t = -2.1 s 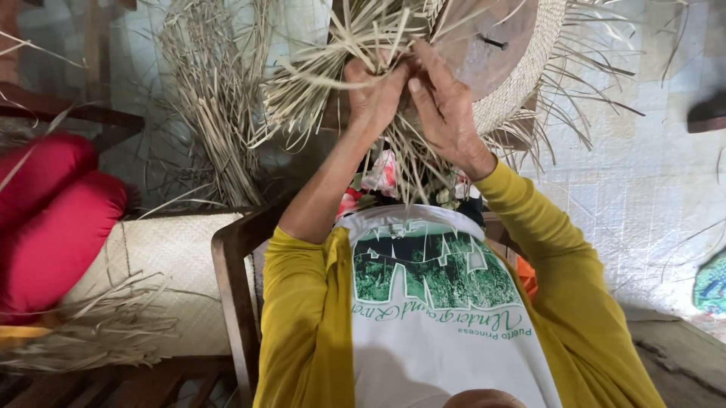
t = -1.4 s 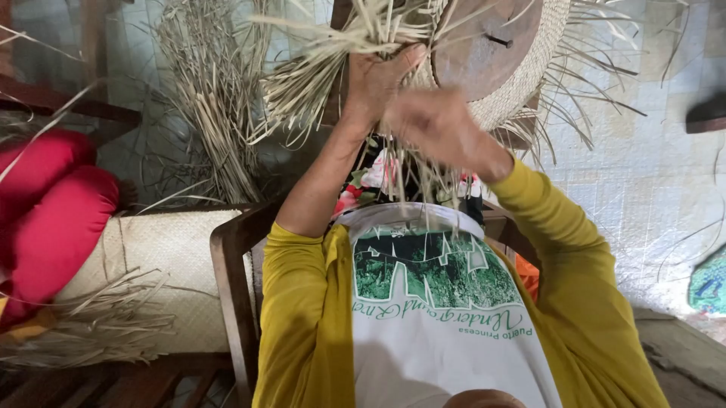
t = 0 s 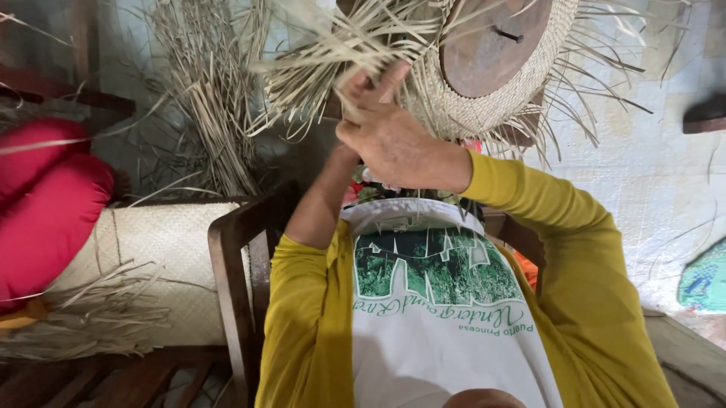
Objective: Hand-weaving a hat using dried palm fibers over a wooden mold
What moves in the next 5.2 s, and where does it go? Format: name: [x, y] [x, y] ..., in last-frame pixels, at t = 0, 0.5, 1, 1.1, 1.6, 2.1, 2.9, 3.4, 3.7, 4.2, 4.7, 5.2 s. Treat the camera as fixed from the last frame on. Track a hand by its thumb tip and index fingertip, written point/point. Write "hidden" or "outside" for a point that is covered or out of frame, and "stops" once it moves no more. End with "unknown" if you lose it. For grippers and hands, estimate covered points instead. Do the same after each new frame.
partly woven palm-fiber hat with loose strands: [429, 77] [411, 87] [394, 82] [401, 92] [391, 116] [398, 114] [397, 115] [402, 111] stops
left hand: [389, 99]/[375, 82] [378, 89]/[373, 92] [376, 98]/[377, 95] [375, 98]/[376, 93] [377, 99]/[374, 96] [374, 99]/[375, 91] [378, 104]/[385, 101] [383, 98]/[377, 93] [380, 91]/[384, 94] [384, 88]/[382, 90] [387, 95]/[383, 91] [380, 82]/[383, 91]
right hand: [359, 134]/[350, 138] [429, 76]/[433, 63] [402, 87]/[404, 109] [418, 58]/[411, 75] [373, 90]/[370, 84] [356, 86]/[379, 83] [356, 84]/[369, 82] [367, 70]/[368, 77] [362, 71]/[383, 82] [388, 93]/[384, 94] [372, 62]/[378, 73] [388, 73]/[387, 86]

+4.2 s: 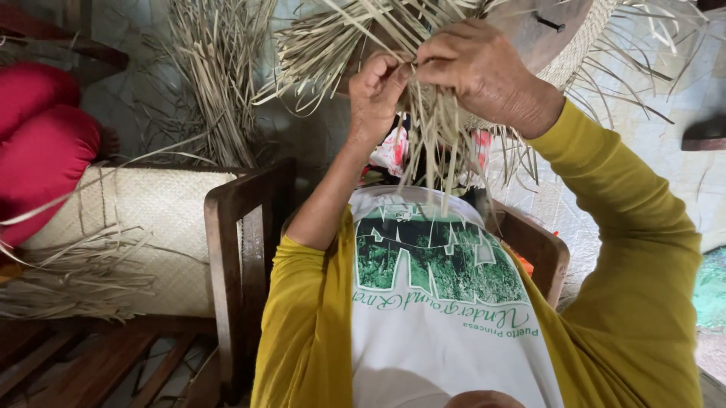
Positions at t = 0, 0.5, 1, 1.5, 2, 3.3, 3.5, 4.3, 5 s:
partly woven palm-fiber hat with loose strands: [429, 97] [428, 93] [429, 92] [434, 84] [437, 82] [439, 80] [438, 77] stops
left hand: [410, 69]/[408, 71] [412, 77]/[408, 72] [408, 62]/[410, 72] [416, 59]/[415, 65] [423, 66]/[419, 63] [430, 62]/[428, 47] [429, 48]/[419, 70] [429, 55]/[426, 39] [438, 46]/[441, 28]
right hand: [415, 75]/[411, 75] [402, 39]/[407, 52] [420, 53]/[417, 66] [404, 20]/[416, 29] [408, 34]/[425, 45] [413, 20]/[429, 35] [409, 19]/[447, 20] [417, 20]/[429, 28] [421, 28]/[427, 42]

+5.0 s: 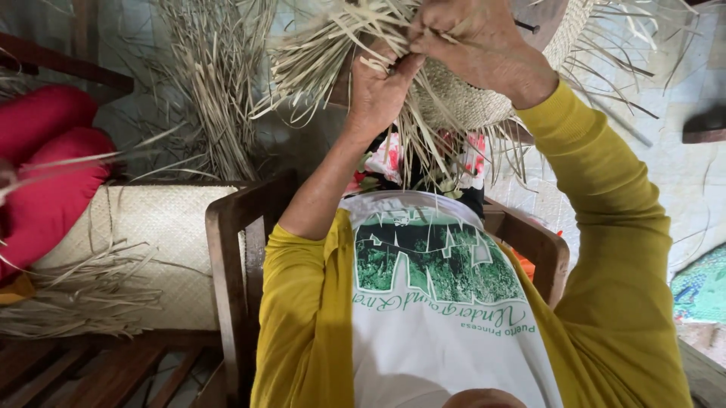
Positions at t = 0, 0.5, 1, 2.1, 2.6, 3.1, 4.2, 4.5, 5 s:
left hand: [425, 55]/[426, 38] [417, 48]/[422, 66] [425, 53]/[426, 58] [425, 48]/[426, 46] [434, 44]/[430, 32] [429, 48]/[429, 44] [439, 39]/[438, 23] [444, 32]/[441, 23] [446, 33]/[445, 28]
right hand: [406, 39]/[412, 51] [416, 70]/[429, 71] [425, 39]/[432, 48] [439, 40]/[449, 57] [427, 45]/[438, 50] [427, 21]/[453, 30] [435, 21]/[449, 27] [454, 37]/[448, 52] [438, 34]/[454, 27]

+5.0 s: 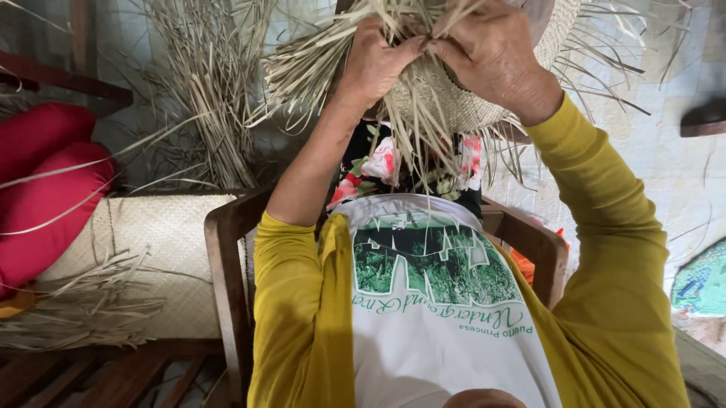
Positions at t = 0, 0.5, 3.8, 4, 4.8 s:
left hand: [433, 38]/[432, 33] [432, 45]/[431, 44] [436, 33]/[429, 31] [432, 29]/[420, 49] [436, 24]/[434, 15]
right hand: [425, 39]/[441, 31] [431, 9]/[443, 30] outside/[454, 3] unknown

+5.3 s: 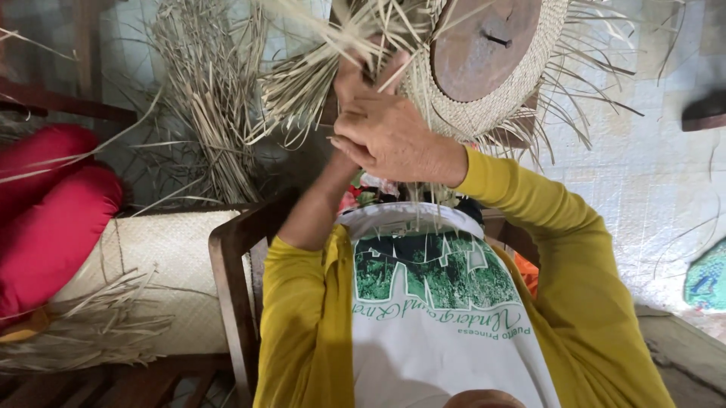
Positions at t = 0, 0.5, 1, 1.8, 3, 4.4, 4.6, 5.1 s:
partly woven palm-fiber hat with loose strands: [424, 77] [421, 80] [401, 94] [395, 108] [400, 115] [401, 108] [405, 111] [407, 105]
left hand: [409, 45]/[388, 32] [393, 78]/[385, 71] [371, 102]/[372, 99] [373, 102]/[374, 96] [369, 93]/[377, 97] [381, 82]/[384, 89] [385, 88]/[388, 91] [386, 80]/[390, 80]
right hand: [335, 135]/[348, 139] [334, 135]/[345, 143] [433, 76]/[424, 91] [386, 80]/[386, 69] [382, 93]/[375, 101] [375, 84]/[379, 84] [387, 89]/[387, 87] [370, 79]/[382, 76]

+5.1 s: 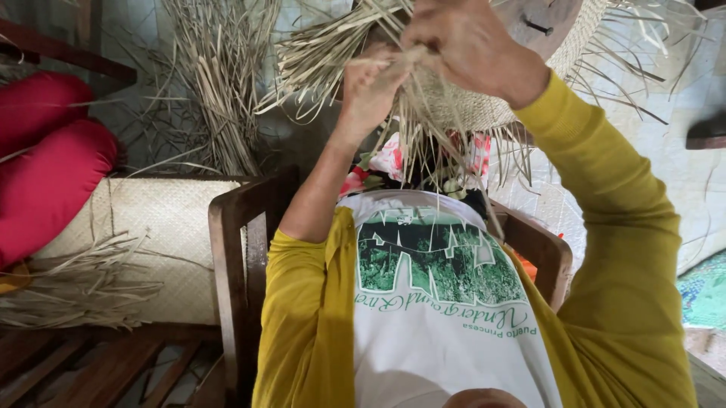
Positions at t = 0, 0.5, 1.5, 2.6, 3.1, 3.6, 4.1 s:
left hand: [411, 62]/[415, 63] [419, 65]/[418, 53] [426, 54]/[423, 46] [427, 51]/[429, 44] [435, 41]/[436, 22] [429, 44]/[432, 42] [444, 37]/[442, 28]
right hand: [398, 58]/[409, 56] [405, 29]/[411, 43] [407, 28]/[423, 36] [450, 32]/[428, 45] [429, 36]/[437, 45] [430, 18]/[454, 31] [441, 43]/[449, 48]

